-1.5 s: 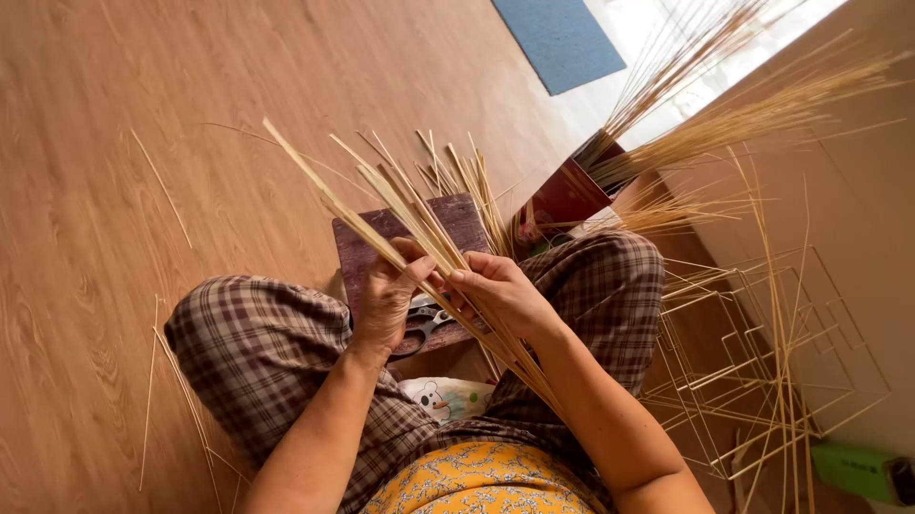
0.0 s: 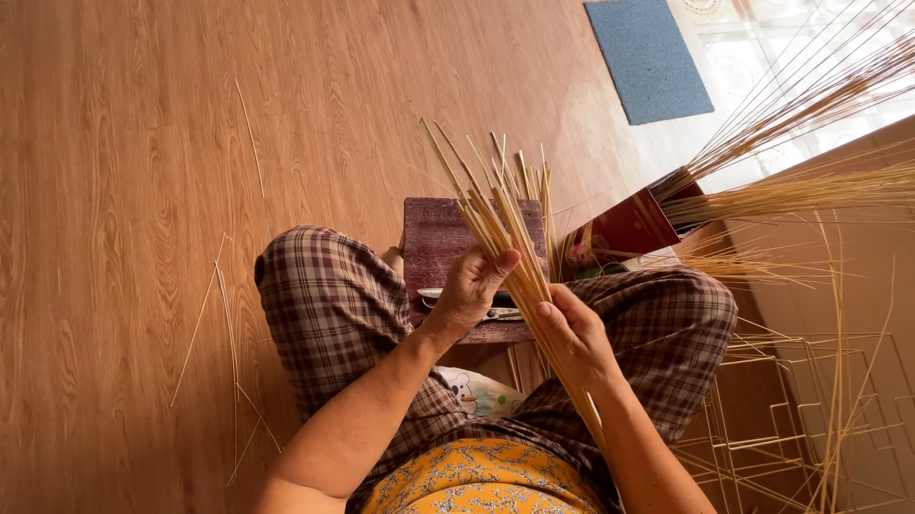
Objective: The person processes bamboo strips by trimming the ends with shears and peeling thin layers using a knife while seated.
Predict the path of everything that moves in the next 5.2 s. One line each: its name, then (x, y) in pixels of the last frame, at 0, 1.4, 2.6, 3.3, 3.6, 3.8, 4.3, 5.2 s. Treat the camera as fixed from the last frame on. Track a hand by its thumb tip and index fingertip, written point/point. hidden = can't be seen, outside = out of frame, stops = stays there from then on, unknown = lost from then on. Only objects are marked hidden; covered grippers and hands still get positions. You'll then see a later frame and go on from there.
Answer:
bundle of bamboo strips: (532, 293) (523, 315) (533, 332) (549, 333) (546, 329) stops
long thin bamboo strip: hidden (428, 248) (438, 260) (451, 251) (432, 222) (425, 222) (418, 206) (414, 212)
left hand: (511, 259)/(522, 268) (395, 145)/(416, 117) (415, 189)/(447, 129) (429, 206)/(457, 163) (502, 278)/(479, 274) (494, 273)/(485, 275) (483, 262)/(473, 241) (479, 258)/(474, 250)
right hand: (541, 303)/(530, 300) (531, 337)/(509, 337) (532, 332)/(509, 343) (547, 326)/(523, 337) (539, 323)/(520, 331) (537, 325)/(518, 329) (537, 323)/(524, 327) (539, 321)/(525, 325)

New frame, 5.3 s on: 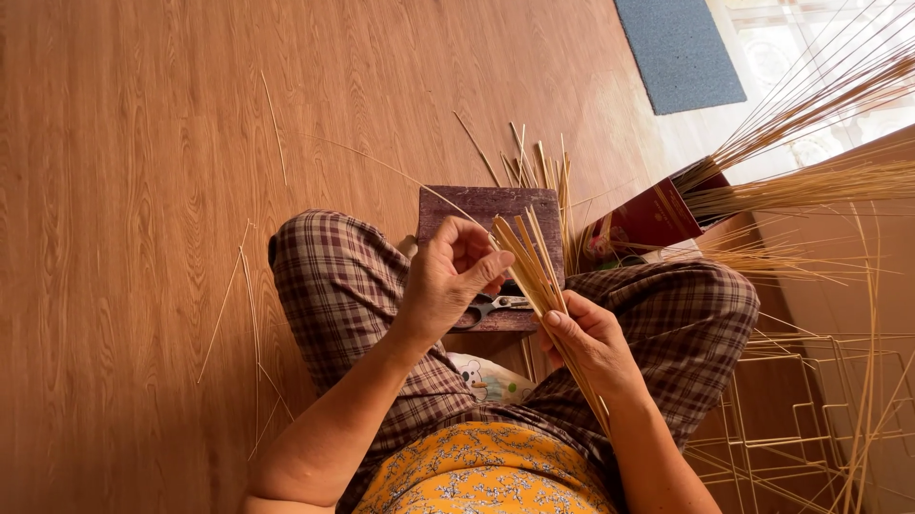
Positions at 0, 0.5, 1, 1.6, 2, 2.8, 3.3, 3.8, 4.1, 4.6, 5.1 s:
bundle of bamboo strips: (558, 314) (555, 315) (581, 317) (569, 315) (572, 315) (569, 311) (563, 310) (564, 325) (575, 314) (574, 309) (568, 308)
long thin bamboo strip: (433, 193) (433, 201) (471, 185) (438, 188) (437, 195) (452, 224) (467, 205) (407, 173) (376, 216) (480, 208) (368, 166)
left hand: (505, 255)/(493, 248) (496, 247)/(492, 250) (533, 256)/(529, 253) (503, 226)/(499, 239) (456, 215)/(459, 219) (519, 273)/(526, 247) (513, 277)/(529, 265) (454, 208)/(466, 193) (456, 206)/(474, 188) (509, 244)/(515, 251) (401, 164)/(425, 166)
right hand: (554, 312)/(540, 316) (550, 313)/(535, 316) (589, 305)/(576, 324) (573, 305)/(557, 324) (585, 304)/(556, 318) (551, 301)/(537, 291) (544, 296)/(534, 299) (546, 316)/(538, 319) (560, 299)/(554, 312) (554, 288)/(543, 293) (550, 286)/(545, 299)

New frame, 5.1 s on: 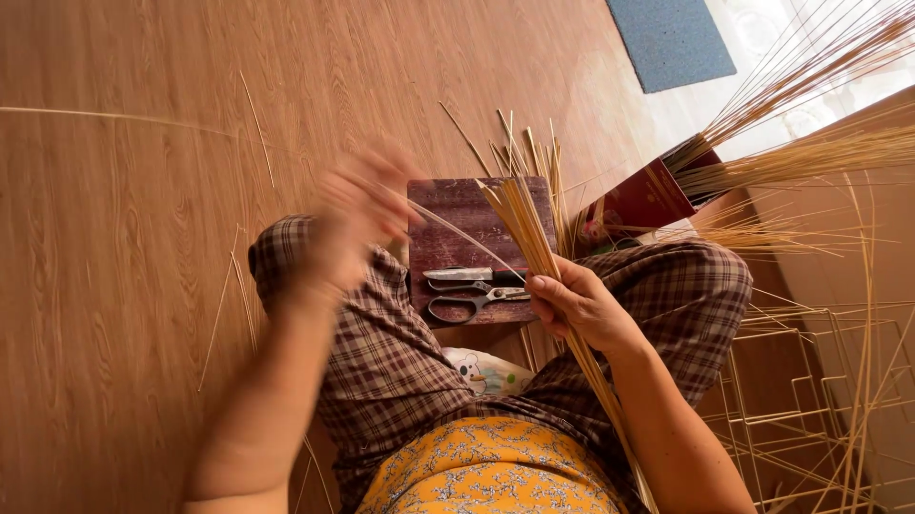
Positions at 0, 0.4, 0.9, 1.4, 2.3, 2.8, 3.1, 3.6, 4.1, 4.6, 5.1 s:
bundle of bamboo strips: (558, 297) (556, 298) (552, 301) (560, 304) (550, 301) (556, 296) (562, 289) (563, 290) (545, 296) (572, 270) (645, 257)
long thin bamboo strip: (343, 171) (294, 139) (318, 203) (339, 201) (282, 303) hidden hidden hidden (513, 443) stops
left hand: (374, 167)/(401, 166) (274, 124)/(310, 137) (405, 245)/(345, 199) (315, 200)/(332, 198) (460, 270)/(463, 266) (242, 94)/(270, 104) (512, 289)/(521, 283) (568, 329)/(569, 322) (518, 254)/(559, 258) (487, 101)/(507, 134) outside/(377, 0)
right hand: (538, 277)/(534, 290) (538, 279)/(533, 289) (529, 283)/(521, 290) (542, 282)/(534, 291) (528, 281)/(521, 290) (538, 277)/(529, 288) (546, 273)/(539, 286) (547, 274)/(536, 285) (530, 283)/(516, 283) (639, 421)/(628, 406) outside/(799, 502)

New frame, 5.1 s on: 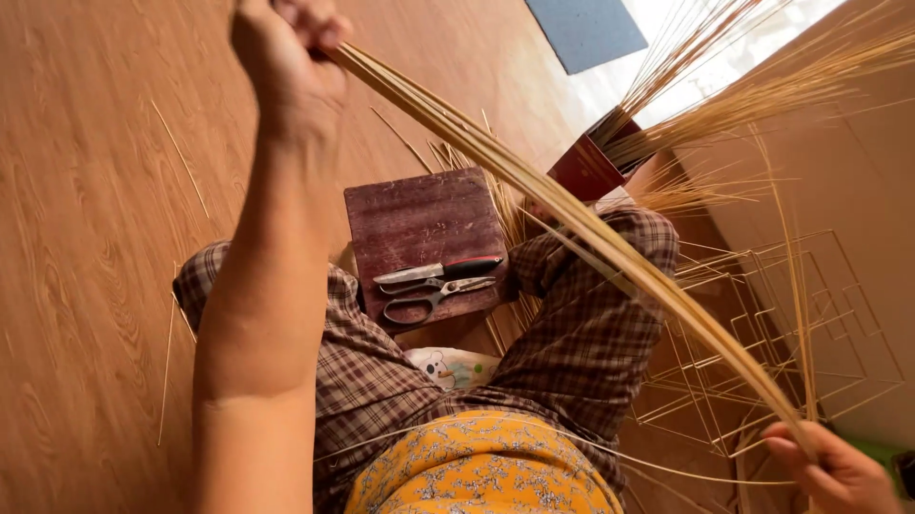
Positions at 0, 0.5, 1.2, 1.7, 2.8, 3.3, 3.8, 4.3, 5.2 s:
bundle of bamboo strips: (586, 228) (529, 250) (498, 269) (489, 267) (480, 258) (506, 290) (482, 295) stops
left hand: outside/(277, 12) (374, 91)/(405, 120) (406, 173)/(436, 196) (433, 197)/(465, 207) (268, 94)/(300, 109) (438, 200)/(469, 214) (442, 230)/(477, 224) (449, 243)/(477, 262) (442, 245)/(473, 222)
right hand: (783, 457)/(769, 438) (663, 402)/(643, 388) (571, 324)/(567, 314) (566, 288)/(559, 282) unknown

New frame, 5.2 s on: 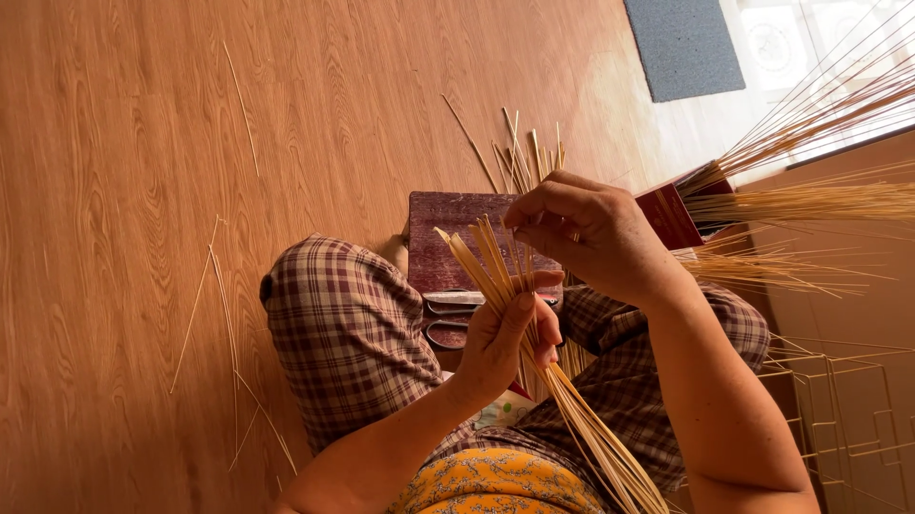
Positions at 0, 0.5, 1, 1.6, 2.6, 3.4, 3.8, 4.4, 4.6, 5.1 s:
bundle of bamboo strips: (546, 364) (551, 363) (554, 367) (556, 362) (559, 362) (505, 328) (423, 258) (417, 255) (399, 264) (399, 262)
left hand: (523, 299)/(556, 278) (522, 301)/(556, 284) (524, 305)/(550, 323) (534, 309)/(562, 326) (534, 305)/(554, 321) (462, 250)/(482, 266) (431, 273)/(456, 280) (426, 274)/(452, 281) (413, 282)/(434, 289) (418, 287)/(438, 294)
right hand: (521, 231)/(515, 220) (509, 225)/(503, 211) (490, 205)/(463, 181) (473, 239)/(443, 237) (492, 242)/(445, 203) (642, 245)/(619, 227) (803, 166)/(811, 167) (809, 157)/(813, 155) (797, 162)/(814, 160) (784, 158)/(786, 156)

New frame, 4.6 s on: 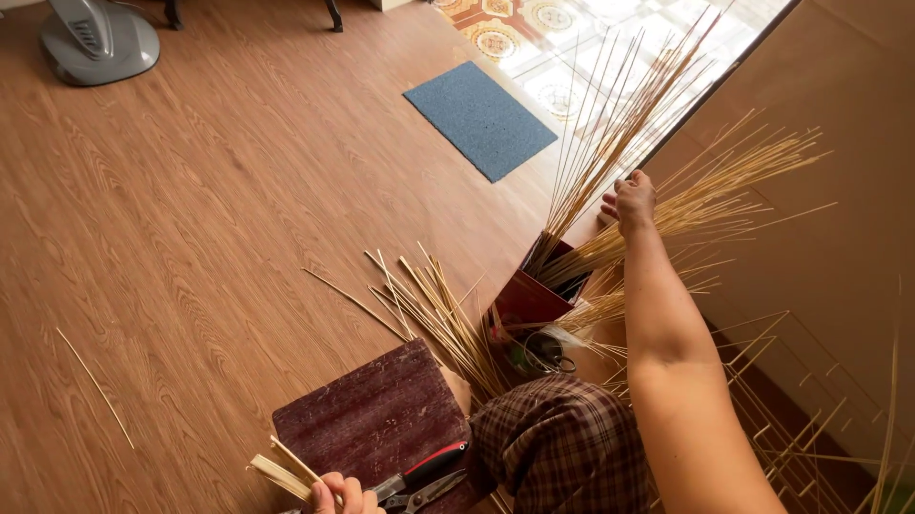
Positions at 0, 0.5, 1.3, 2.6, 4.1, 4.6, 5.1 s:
bundle of bamboo strips: (293, 474) (287, 479) outside outside outside outside outside
single bamboo strip: hidden (639, 163) (901, 395) outside hidden hidden hidden
left hand: (319, 481)/(340, 480) (319, 492)/(341, 490) (297, 504)/(327, 506) outside outside outside unknown
right hand: (620, 180)/(635, 169) (607, 182)/(608, 180) outside outside outside outside outside

